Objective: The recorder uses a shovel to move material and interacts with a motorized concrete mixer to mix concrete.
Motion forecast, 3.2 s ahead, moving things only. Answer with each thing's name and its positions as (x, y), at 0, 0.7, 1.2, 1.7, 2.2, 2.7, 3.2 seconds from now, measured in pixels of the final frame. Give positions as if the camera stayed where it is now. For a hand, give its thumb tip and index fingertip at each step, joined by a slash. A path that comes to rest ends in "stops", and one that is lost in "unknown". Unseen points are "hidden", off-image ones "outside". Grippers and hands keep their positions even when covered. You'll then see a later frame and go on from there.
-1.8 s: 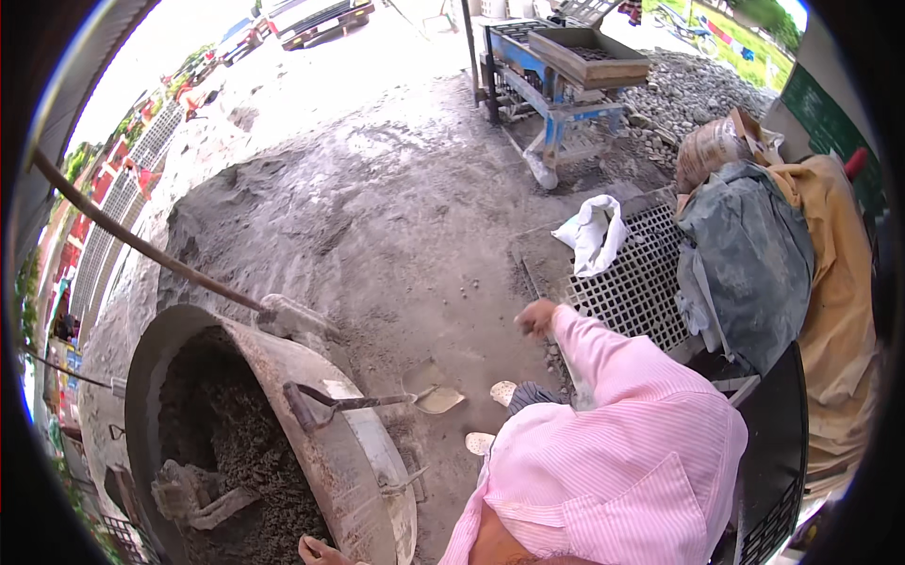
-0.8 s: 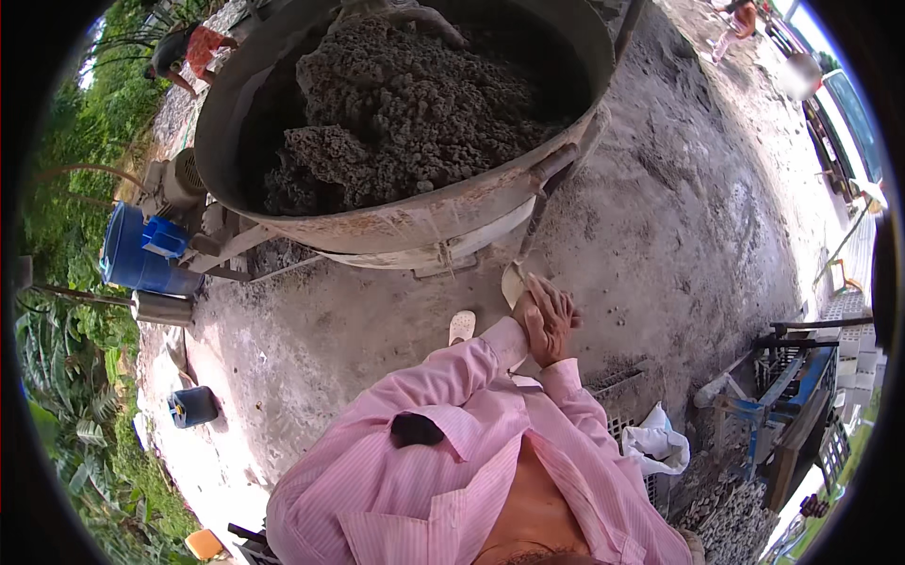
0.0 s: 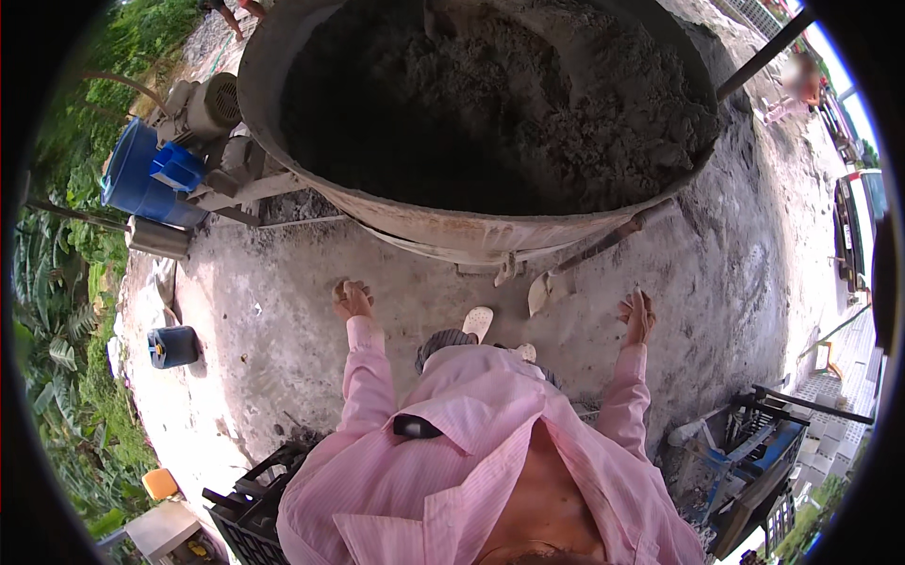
left hand: (349, 278)/(348, 273) (411, 132)/(405, 120) (443, 146)/(452, 131) (470, 170)/(471, 160) (436, 155)/(434, 145) (380, 157)/(383, 158) (377, 158)/(377, 164)
right hand: (638, 294)/(636, 290) (667, 212)/(682, 213) (575, 171)/(584, 170) (580, 168)/(586, 171) (583, 162)/(589, 167) (570, 171)/(580, 176) (569, 171)/(577, 176)

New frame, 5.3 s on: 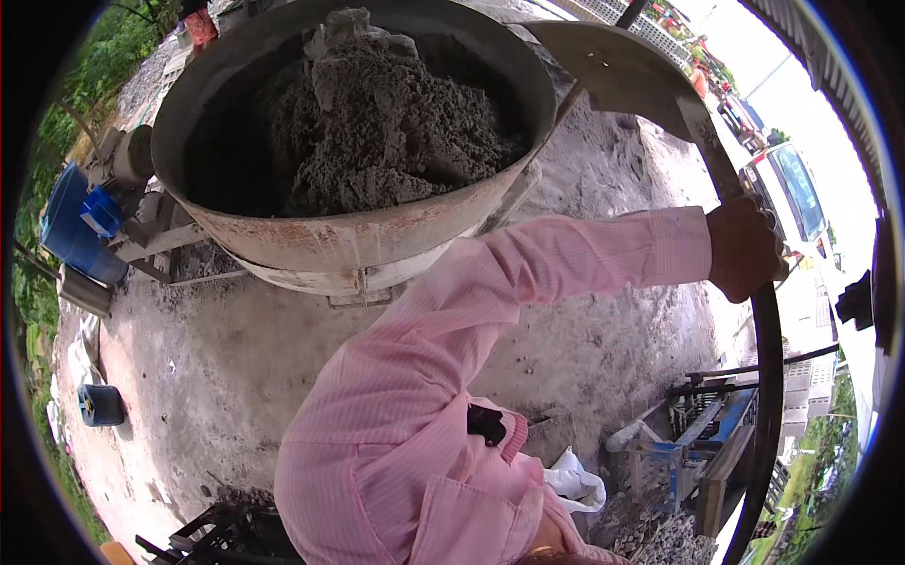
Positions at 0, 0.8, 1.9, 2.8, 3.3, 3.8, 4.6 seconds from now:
metal shovel with D-handle: (733, 198) (650, 154) (535, 282) (536, 284) (535, 285) (532, 238) (481, 16)
left hand: (743, 277)/(753, 270) (603, 122)/(612, 113) (520, 266)/(534, 258) (520, 269)/(534, 261) (526, 266)/(534, 260) (513, 219)/(521, 215) outside
right hand: outside (833, 406)/(837, 407) (646, 443)/(642, 441) (643, 446)/(640, 447) (640, 443)/(637, 442) (657, 432)/(651, 431) (751, 137)/(754, 136)

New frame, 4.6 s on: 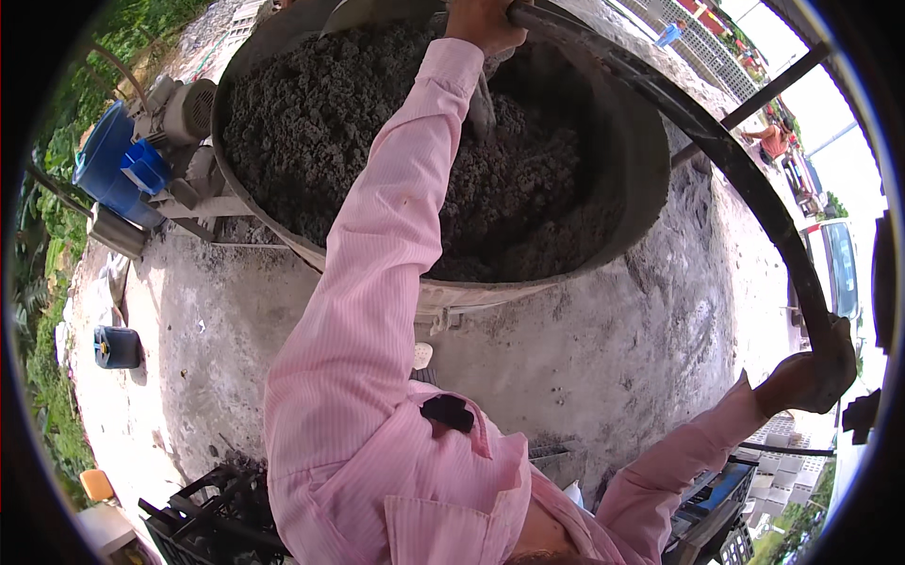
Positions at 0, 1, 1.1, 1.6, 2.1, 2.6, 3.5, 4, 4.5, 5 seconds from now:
metal shovel with D-handle: (665, 99) (672, 242) (672, 264) (677, 340) (632, 363) (688, 385) (579, 419) (558, 356) (544, 326) (539, 321)
left hand: (520, 9)/(521, 3) (640, 191)/(654, 190) (651, 231)/(669, 225) (673, 325)/(692, 323) (626, 354)/(641, 352) (680, 438)/(684, 439) (600, 395)/(599, 387) (312, 243)/(313, 229) (357, 217)/(358, 205) (365, 219)/(365, 216)
right hand: (839, 330)/(841, 325) (754, 476)/(762, 477) (736, 489)/(745, 489) (713, 514)/(722, 517) (677, 524)/(687, 525) (659, 537)/(671, 538) (629, 445)/(637, 453) (604, 341)/(617, 349) (555, 307)/(577, 302) (555, 300)/(574, 290)

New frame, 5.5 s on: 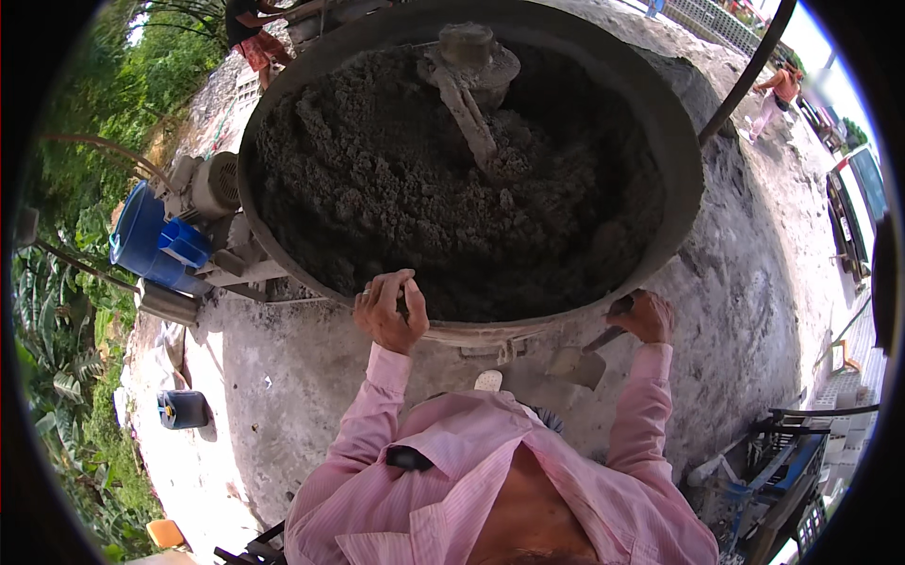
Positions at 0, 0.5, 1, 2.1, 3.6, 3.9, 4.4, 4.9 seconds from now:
left hand: (408, 280)/(410, 274) (400, 278)/(395, 265) (401, 283)/(388, 262) (396, 281)/(392, 266) (398, 281)/(400, 270) stops

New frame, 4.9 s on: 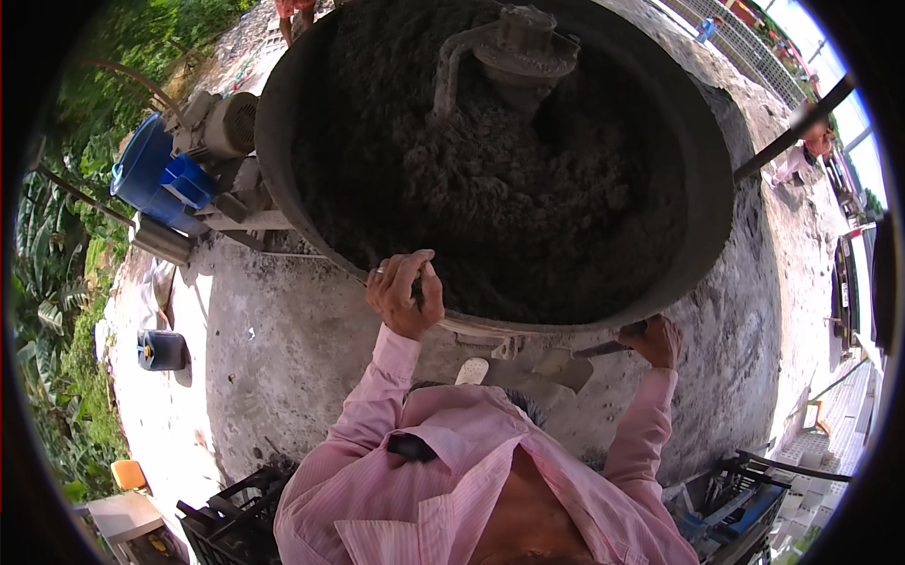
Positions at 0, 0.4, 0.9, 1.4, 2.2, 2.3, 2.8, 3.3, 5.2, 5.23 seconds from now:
metal shovel with D-handle: (601, 349) (601, 349) (601, 350) (596, 350) (603, 380) (607, 386) (610, 436) (614, 479) (603, 491) (601, 491)
left hand: (424, 264)/(428, 255) (422, 263)/(425, 254) (424, 264)/(428, 256) (424, 263)/(427, 253) (429, 261)/(432, 251) (429, 259)/(432, 251) (435, 270)/(430, 268) (444, 262)/(423, 245) (446, 403)/(442, 397) (453, 406)/(449, 400)
right hand: (619, 339)/(639, 326) (619, 339)/(633, 327) (620, 340)/(637, 325) (620, 340)/(638, 325) (623, 369)/(642, 364) (623, 376)/(643, 371) (628, 441)/(649, 437) (627, 497)/(640, 503) (611, 510)/(619, 511) (603, 509)/(612, 511)

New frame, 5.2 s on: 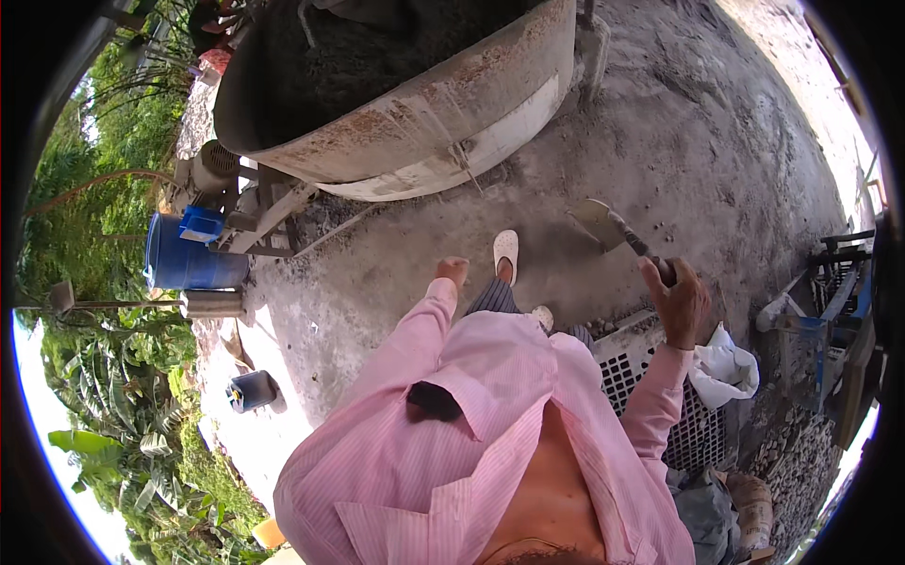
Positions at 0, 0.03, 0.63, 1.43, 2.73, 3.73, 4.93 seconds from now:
metal shovel with D-handle: (631, 237) (627, 238) (586, 278) (514, 301) (516, 359) (549, 355) (621, 304)
left hand: (465, 261)/(462, 260) (471, 259)/(469, 259) (572, 241)/(581, 261) (504, 263)/(502, 269) (509, 327)/(508, 332) (547, 335)/(543, 341) (477, 192)/(487, 198)
right hand: (655, 256)/(674, 264) (643, 258)/(665, 266) (622, 347)/(645, 344) (583, 387)/(586, 387) (589, 451)/(594, 451) (597, 474)/(602, 474) (707, 370)/(709, 375)

